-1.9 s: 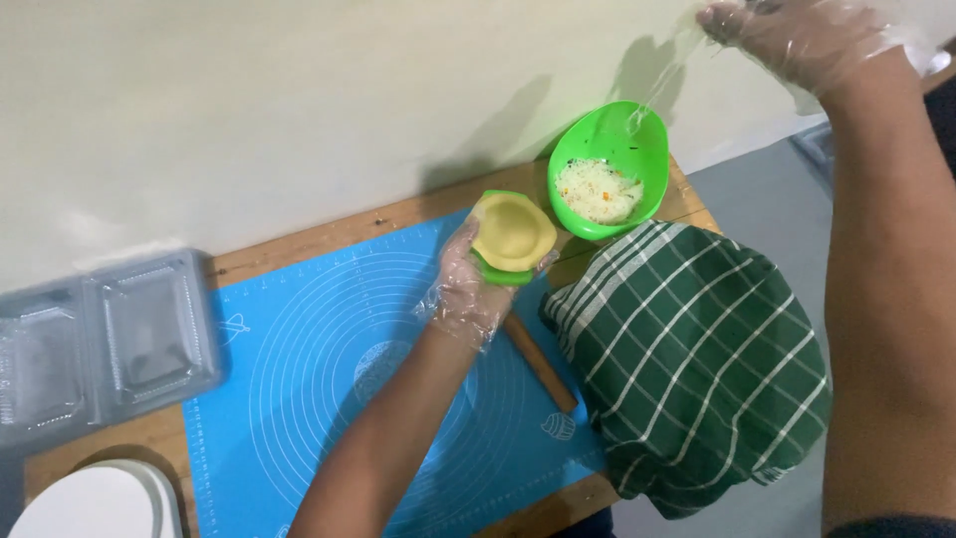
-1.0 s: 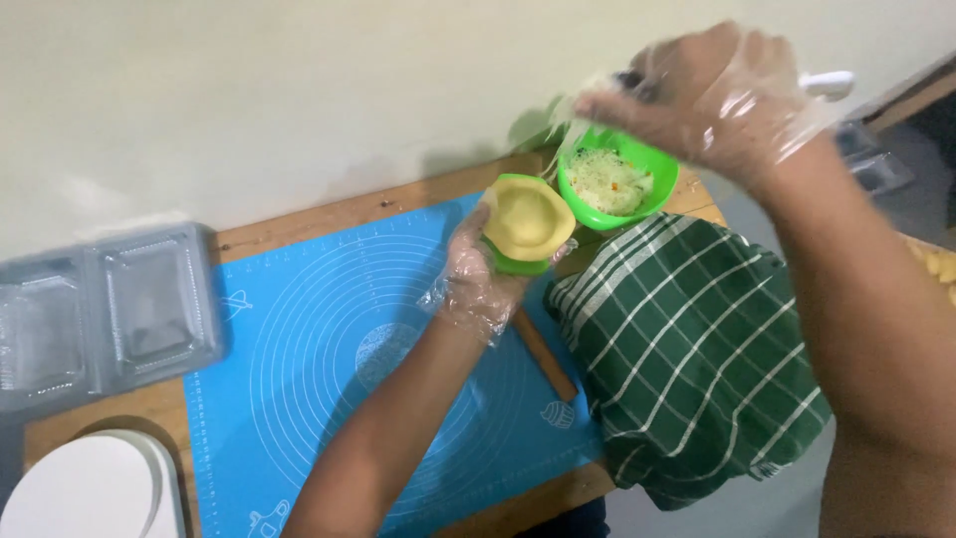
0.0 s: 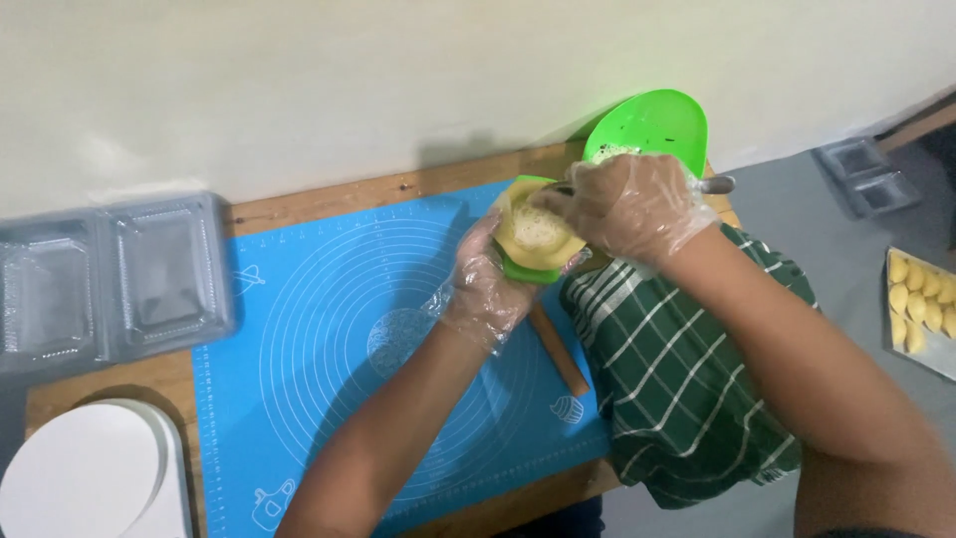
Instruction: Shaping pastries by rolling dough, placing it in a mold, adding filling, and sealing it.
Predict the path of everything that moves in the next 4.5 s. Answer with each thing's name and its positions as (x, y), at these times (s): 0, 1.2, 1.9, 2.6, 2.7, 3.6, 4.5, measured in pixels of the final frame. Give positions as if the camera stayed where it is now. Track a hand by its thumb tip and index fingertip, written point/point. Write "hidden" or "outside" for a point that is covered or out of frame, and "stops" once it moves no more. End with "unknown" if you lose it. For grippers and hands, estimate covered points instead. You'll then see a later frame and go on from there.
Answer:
green pastry mold with yellow dough: (536, 230) (565, 216) (564, 213) (582, 202) (583, 201) (582, 211) (502, 251)
metal spoon: (633, 188) (713, 168) (748, 152) (841, 77) (849, 80) (701, 169) (673, 180)
left hand: (505, 196)/(532, 186) (530, 184)/(559, 180) (529, 187)/(552, 181) (549, 174)/(576, 166) (552, 173)/(578, 166) (554, 177)/(583, 175) (456, 233)/(491, 214)
right hand: (535, 193)/(588, 214) (666, 188)/(682, 188) (672, 154)/(715, 168) (727, 52)/(785, 77) (723, 56)/(764, 65) (601, 178)/(645, 187) (655, 176)/(667, 181)

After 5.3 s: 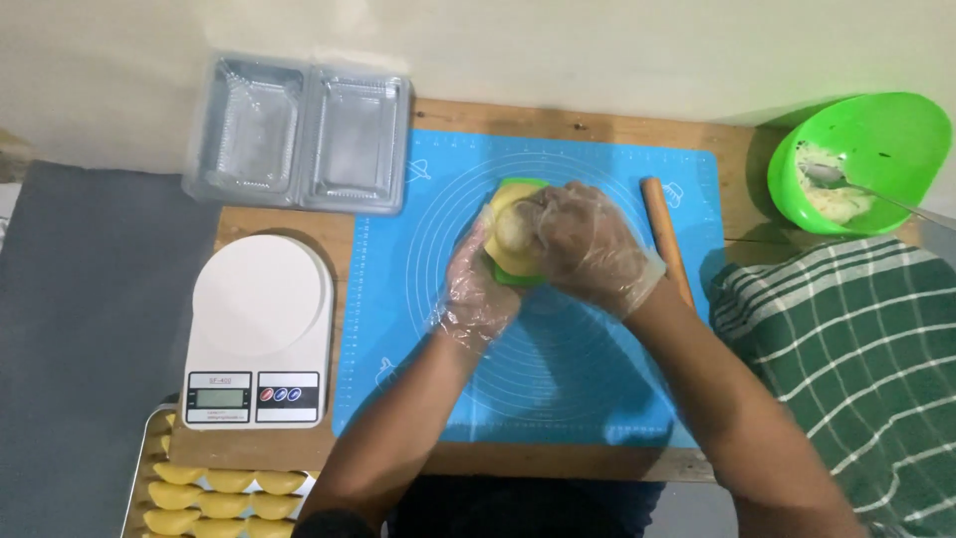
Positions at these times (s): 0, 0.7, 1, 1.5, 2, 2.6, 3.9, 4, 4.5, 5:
green pastry mold with yellow dough: (521, 232) (518, 215) stops
left hand: (486, 205)/(512, 198) (483, 188)/(517, 175) (477, 186)/(511, 169) (479, 181)/(509, 163) (490, 176)/(521, 171) (487, 174)/(518, 182) (487, 183)/(517, 180) (493, 180)/(519, 179) (483, 178)/(515, 175) (478, 175)/(511, 168)
right hand: (513, 234)/(522, 221) (536, 230)/(542, 219) (558, 228)/(567, 225) (559, 216)/(567, 225) (542, 236)/(542, 230) (532, 239)/(535, 203) (540, 225)/(538, 220) (540, 226)/(537, 217) (532, 230)/(539, 217) (570, 228)/(557, 224)

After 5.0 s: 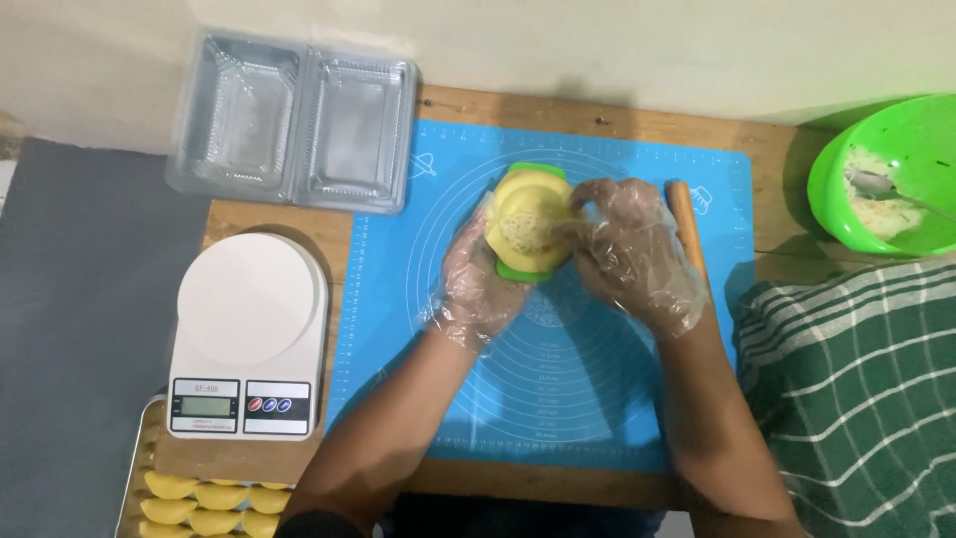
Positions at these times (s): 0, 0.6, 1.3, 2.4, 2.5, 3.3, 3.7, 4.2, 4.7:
left hand: (484, 183)/(521, 175) (481, 186)/(518, 175) (486, 191)/(517, 177) (471, 184)/(513, 182) (476, 181)/(514, 178) (474, 190)/(511, 180) (480, 185)/(516, 188) (475, 180)/(508, 185) (512, 214)/(527, 192)
right hand: (585, 240)/(571, 235) (570, 242)/(569, 253) (554, 231)/(565, 220) (550, 254)/(568, 267) (552, 253)/(571, 268) (552, 257)/(560, 260) (548, 263)/(542, 263) (546, 241)/(546, 260) (628, 197)/(597, 165)

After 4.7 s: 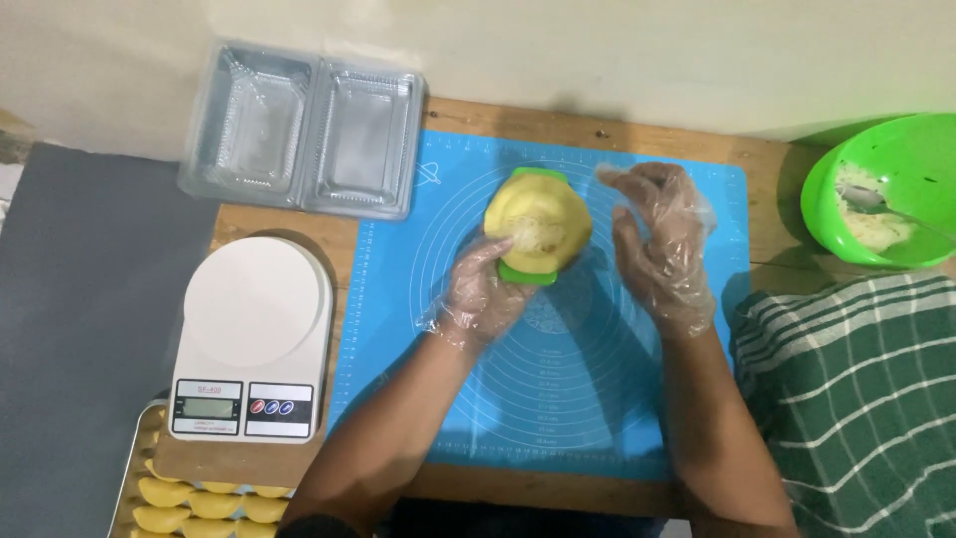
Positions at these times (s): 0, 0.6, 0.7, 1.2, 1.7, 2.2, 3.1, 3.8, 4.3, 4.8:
green pastry mold with yellow dough: (536, 226) (562, 234) (561, 234) (555, 229) (501, 231) (551, 214) (547, 264) (535, 271) (538, 275) (545, 275)
left hand: (515, 223)/(530, 202) (537, 234)/(544, 207) (532, 231)/(540, 207) (515, 218)/(526, 183) (442, 207)/(480, 180) (542, 246)/(496, 175) (558, 252)/(540, 236) (490, 254)/(501, 252) (504, 242)/(526, 223) (524, 218)/(560, 250)
right hand: (628, 207)/(598, 177) (581, 204)/(584, 187) (582, 206)/(587, 191) (579, 205)/(591, 184) (520, 254)/(518, 222) (552, 242)/(574, 187) (563, 230)/(568, 248) (551, 248)/(558, 259) (532, 259)/(546, 245) (550, 252)/(556, 246)

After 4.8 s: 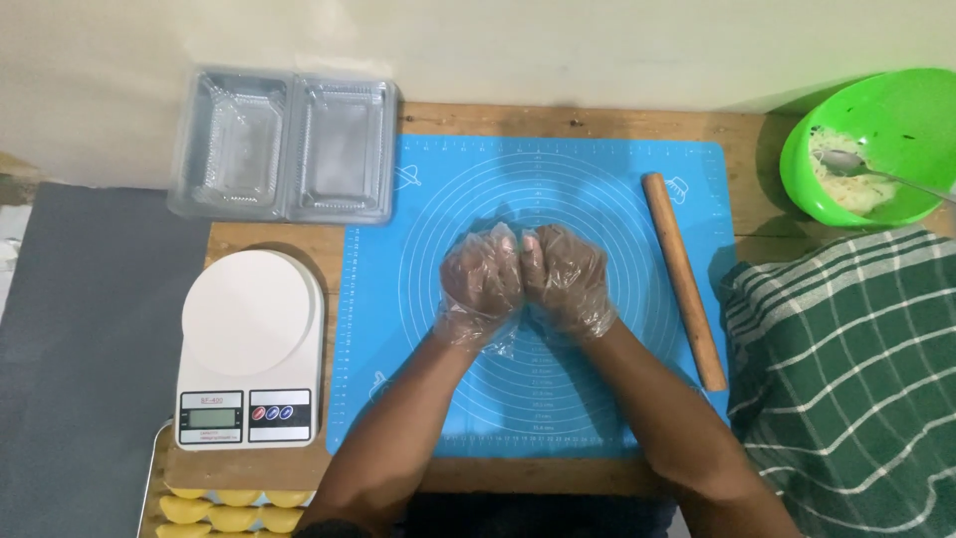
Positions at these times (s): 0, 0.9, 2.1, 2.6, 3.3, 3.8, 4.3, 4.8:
left hand: (499, 211)/(534, 238) (502, 236)/(499, 231) (504, 218)/(528, 234) (511, 220)/(526, 238) (494, 232)/(488, 223) (494, 233)/(500, 225) (517, 243)/(517, 237) (494, 238)/(491, 232)
right hand: (525, 242)/(526, 235) (534, 238)/(537, 247) (533, 231)/(534, 231) (525, 248)/(542, 231) (529, 238)/(538, 247) (540, 228)/(547, 230) (528, 247)/(539, 270) (541, 231)/(517, 228)

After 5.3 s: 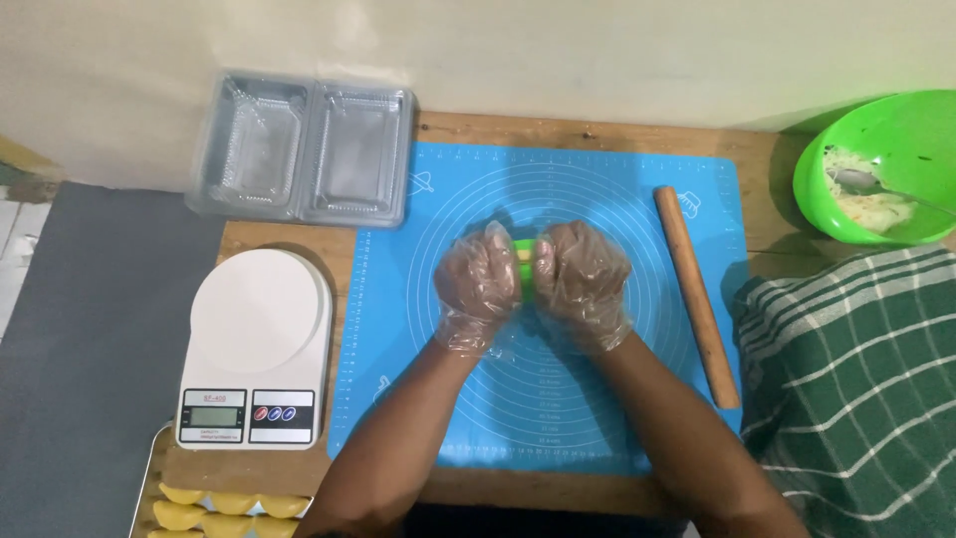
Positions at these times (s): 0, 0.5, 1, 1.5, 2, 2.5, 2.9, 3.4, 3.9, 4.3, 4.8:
green pastry mold with yellow dough: (526, 265) (530, 274) (524, 276) (521, 272) (523, 278) (529, 267) (528, 275) (537, 279) (530, 285) (526, 275) (532, 279)
left hand: (511, 233)/(512, 241) (506, 255)/(504, 251) (494, 242)/(524, 256) (501, 254)/(504, 250) (489, 245)/(504, 254) (501, 240)/(499, 263) (499, 249)/(492, 254) (514, 252)/(508, 240) (514, 238)/(544, 259) (523, 251)/(510, 248) (503, 244)/(501, 246)
right hand: (551, 246)/(546, 233) (532, 268)/(552, 286) (536, 255)/(546, 265) (525, 266)/(548, 276) (539, 254)/(546, 259) (552, 246)/(554, 245) (532, 261)/(548, 278) (560, 251)/(559, 253) (546, 264)/(546, 263) (529, 263)/(544, 267) (542, 256)/(543, 266)

